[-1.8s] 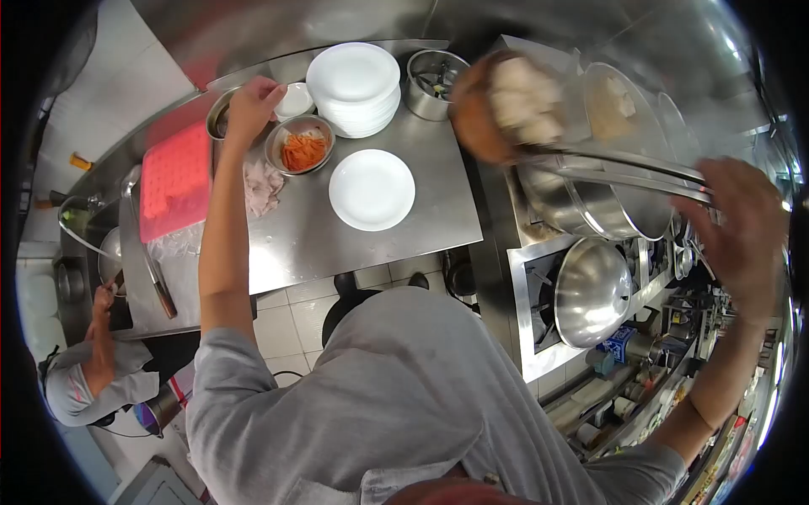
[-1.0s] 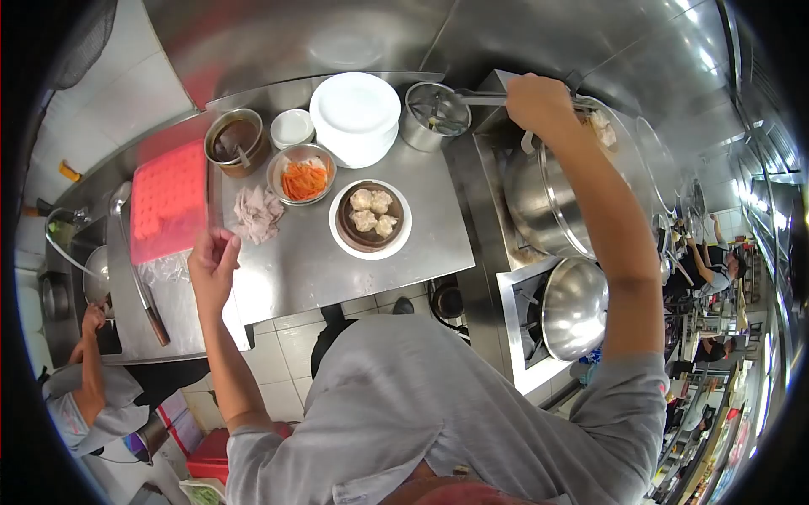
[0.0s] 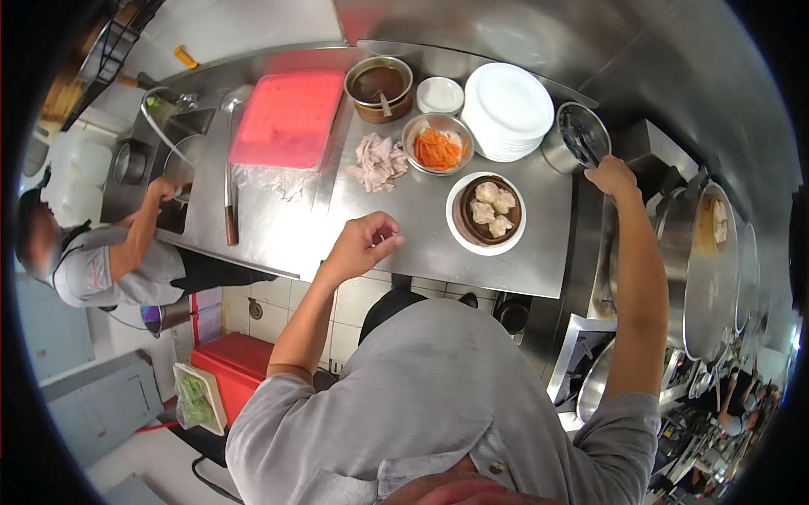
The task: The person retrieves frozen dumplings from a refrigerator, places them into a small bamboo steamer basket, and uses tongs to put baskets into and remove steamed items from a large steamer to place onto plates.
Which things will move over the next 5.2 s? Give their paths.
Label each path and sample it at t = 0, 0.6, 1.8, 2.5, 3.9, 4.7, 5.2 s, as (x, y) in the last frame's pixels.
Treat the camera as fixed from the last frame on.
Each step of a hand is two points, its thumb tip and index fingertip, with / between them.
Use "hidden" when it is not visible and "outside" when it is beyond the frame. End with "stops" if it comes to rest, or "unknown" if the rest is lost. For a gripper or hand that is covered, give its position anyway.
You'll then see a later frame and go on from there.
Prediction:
long metal tongs: (583, 145) hidden hidden hidden hidden (600, 176) (600, 176)
short metal tongs: hidden hidden hidden hidden hidden (579, 358) (523, 241)
left hand: (397, 237)/(392, 232) (452, 209)/(453, 204) outside outside (474, 504)/(474, 499) (433, 417)/(432, 410) (388, 310)/(388, 302)
right hand: (590, 170)/(602, 165) (540, 347)/(555, 327) outside outside outside (582, 381)/(593, 370) (534, 262)/(552, 255)

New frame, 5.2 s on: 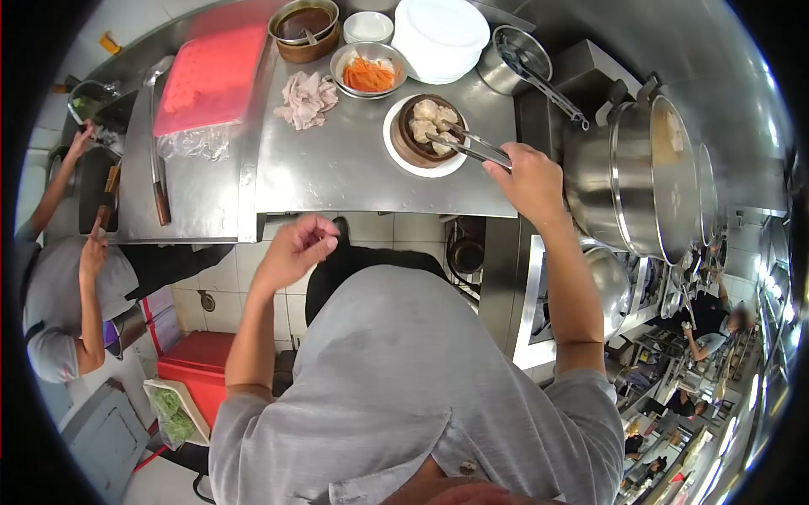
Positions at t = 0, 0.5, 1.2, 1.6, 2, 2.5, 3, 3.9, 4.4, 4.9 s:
short metal tongs: (474, 146) (465, 141) (466, 143) (483, 147) (484, 151) (506, 163) (473, 148) (476, 140) (510, 122) (521, 49)
siu mai dumpling: hidden hidden hidden hidden (448, 141) (480, 132) (444, 139) (446, 137) (438, 140) (438, 140)
left hand: (334, 243)/(333, 236) (337, 210)/(333, 207) (333, 214)/(332, 208) (328, 215)/(329, 209) (329, 214)/(328, 209) (317, 221)/(315, 216) (319, 222)/(318, 217) (341, 200)/(340, 196) (339, 188)/(337, 183) (336, 166)/(334, 161)
right hand: (490, 167)/(508, 159) (482, 157)/(492, 148) (493, 160)/(493, 164) (498, 167)/(516, 159) (502, 165)/(511, 163) (535, 181)/(513, 184) (488, 163)/(501, 161) (493, 156)/(507, 148) (527, 132)/(541, 122) (535, 70)/(545, 61)

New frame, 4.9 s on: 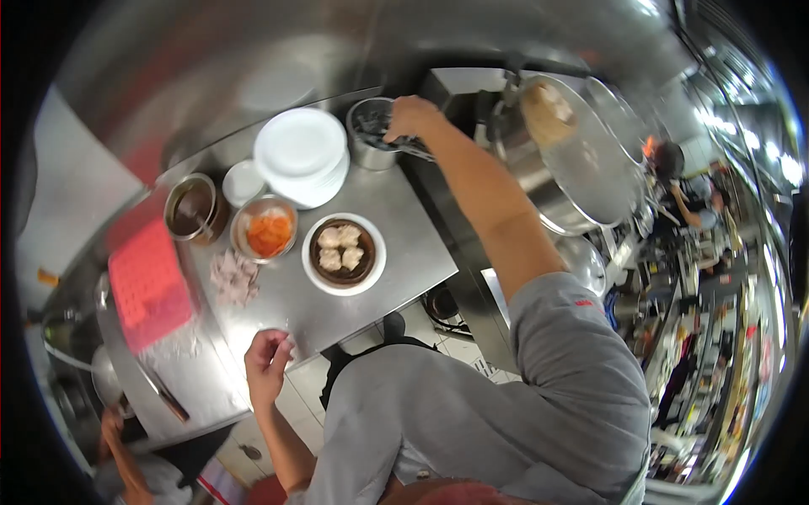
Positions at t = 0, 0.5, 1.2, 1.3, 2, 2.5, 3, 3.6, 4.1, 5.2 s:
long metal tongs: (407, 146) (427, 113) (641, 126) (632, 124) (619, 117) (673, 187) (643, 169) (610, 138) (653, 122) (412, 268)
white plate: (300, 146) (300, 146) (300, 146) (300, 146) (300, 143) (291, 147) (287, 153) (332, 158) (398, 159) (241, 275)
bamboo basket of three white dumplings: hidden hidden (578, 132) (578, 132) (578, 132) (578, 132) (578, 132) (589, 137) (615, 114) (235, 241)
light bamboo basket of siu mai: (550, 107) (550, 107) (551, 105) (550, 104) (552, 108) (608, 167) (584, 194) stops
left hand: (287, 342)/(283, 336) (250, 229)/(246, 227) (264, 159)/(247, 160) (263, 160)/(247, 160) (262, 162)/(250, 167) (252, 158)/(249, 157) (248, 168)/(252, 158) (294, 187)/(299, 157) (359, 184)/(368, 158) (222, 316)/(215, 285)
right hand: (397, 142)/(403, 123) (444, 117)/(454, 109) (655, 134)/(666, 126) (646, 132)/(657, 123) (634, 124)/(644, 112) (688, 200)/(699, 192) (658, 183)/(671, 171) (629, 143)/(640, 131) (693, 144)/(709, 127) (428, 271)/(437, 251)

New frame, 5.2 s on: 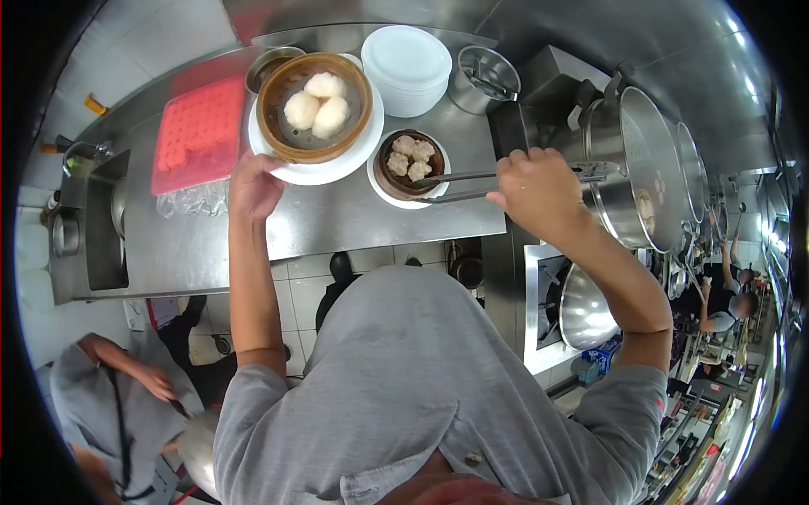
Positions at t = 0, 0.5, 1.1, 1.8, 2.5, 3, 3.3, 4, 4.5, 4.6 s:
long metal tongs: (487, 184) (473, 178) (493, 144) (555, 143) (498, 164) (495, 162) (498, 158) (525, 92) (518, 101) (518, 101)
white plate: (316, 126) (316, 142) (351, 149) (326, 90) (394, 58) (407, 56) stops
bamboo basket of three white dumplings: (315, 109) (316, 125) (354, 132) (451, 111) (428, 146) (425, 144) (431, 142) (407, 161) (380, 162) (377, 161)
left hand: (274, 162)/(280, 132) (276, 173)/(283, 147) (311, 175)/(320, 150) (291, 116)/(303, 96) (369, 60)/(362, 61) (372, 62)/(349, 38) (363, 95)/(354, 92) (376, 177)/(370, 169) (364, 178)/(354, 173) (368, 175)/(359, 172)
right hand: (499, 195)/(515, 179) (483, 190)/(498, 178) (528, 172)/(554, 141) (574, 164)/(598, 148) (513, 173)/(527, 165) (511, 175)/(525, 164) (511, 170)/(525, 159) (509, 87)/(512, 84) (600, 247)/(601, 244) (622, 285)/(626, 286)

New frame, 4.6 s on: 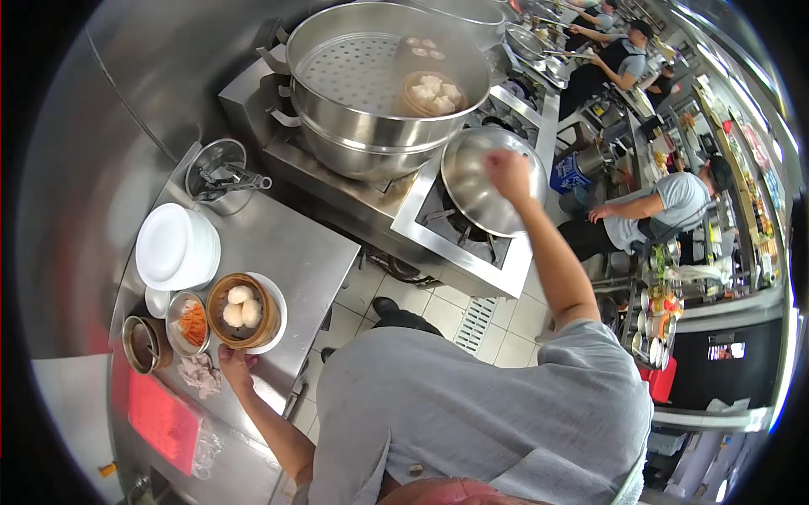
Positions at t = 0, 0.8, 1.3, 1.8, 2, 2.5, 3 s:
white plate: (255, 316) (258, 318) (265, 316) (270, 334) (274, 344) (282, 365) (288, 349)
bamboo basket of three white dumplings: (241, 311) (241, 309) (251, 313) (254, 334) (259, 352) (269, 375) (270, 366)
domed steel steamer lid: (493, 181) (502, 181) (579, 197) (509, 55) (424, 25) (387, 50) (403, 48)
left hand: (240, 339)/(236, 340) (242, 347)/(238, 332) (247, 339)/(244, 331) (253, 366)/(246, 355) (256, 378)/(248, 360) (268, 405)/(257, 386) (264, 391)/(255, 372)
right hand: (485, 165)/(489, 161) (538, 160)/(540, 159) (630, 162)/(630, 164) outside outside outside outside

